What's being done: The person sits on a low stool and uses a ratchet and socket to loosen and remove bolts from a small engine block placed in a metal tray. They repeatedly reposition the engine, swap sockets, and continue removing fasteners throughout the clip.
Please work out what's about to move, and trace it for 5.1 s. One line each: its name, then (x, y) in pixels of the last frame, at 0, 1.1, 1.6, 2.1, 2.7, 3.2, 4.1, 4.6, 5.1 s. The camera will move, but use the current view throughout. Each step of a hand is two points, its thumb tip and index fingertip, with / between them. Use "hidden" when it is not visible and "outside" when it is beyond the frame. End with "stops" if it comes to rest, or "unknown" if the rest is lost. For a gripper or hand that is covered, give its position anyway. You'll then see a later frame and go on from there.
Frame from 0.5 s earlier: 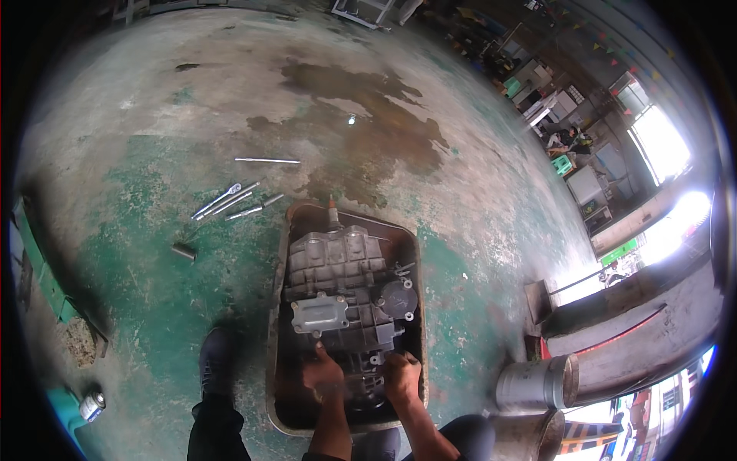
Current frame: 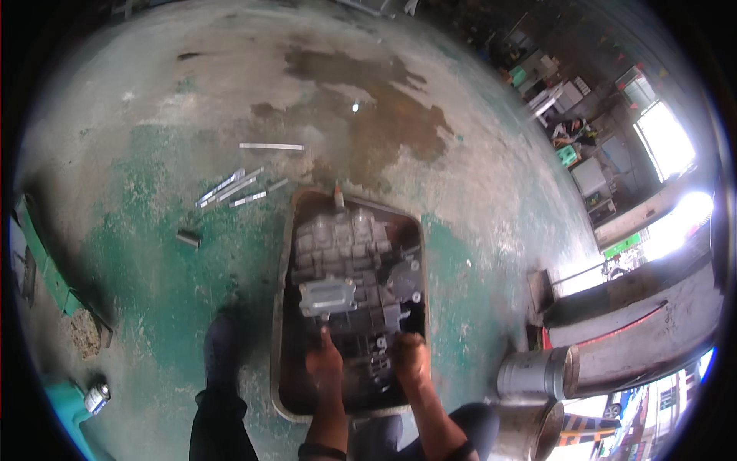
long metal socket wrench handle: (366, 361) (370, 357) (361, 357) (368, 355) (364, 356) (358, 351) (358, 348) (353, 350) (353, 360)
left hand: (328, 342)/(313, 333) (304, 327)/(311, 355) (303, 324)/(315, 352) (309, 321)/(314, 347) (306, 322)/(315, 347) (306, 327)/(308, 346) (303, 350)/(302, 354) (312, 356)/(317, 359) (308, 367)/(310, 368)
right hand: (401, 336)/(405, 343) (462, 337)/(446, 329) (429, 319)/(407, 340) (422, 315)/(411, 327) (415, 314)/(413, 336) (400, 316)/(401, 320) (394, 317)/(388, 310) (392, 345)/(397, 342) (384, 355)/(388, 345)

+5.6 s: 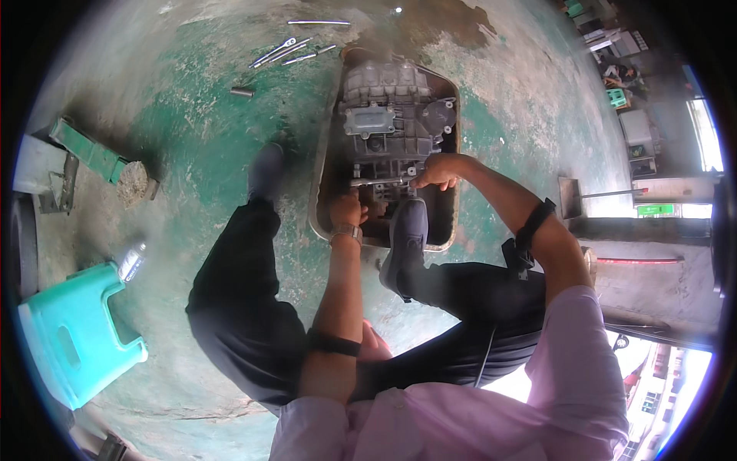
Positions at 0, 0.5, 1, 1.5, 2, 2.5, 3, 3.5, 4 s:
long metal socket wrench handle: (388, 181) (390, 187) (394, 191) stops
left hand: (355, 191)/(362, 197) (354, 173)/(349, 180) (363, 163)/(365, 186) (371, 157)/(370, 185) (369, 153)/(370, 185) (371, 158)/(371, 187) (372, 155)/(370, 185) stops
right hand: (412, 187)/(436, 183) (415, 189)/(435, 192) (406, 186)/(423, 199) (407, 188)/(429, 198) (417, 196)/(423, 201) (415, 198)/(423, 205) (418, 201)/(418, 204) stops

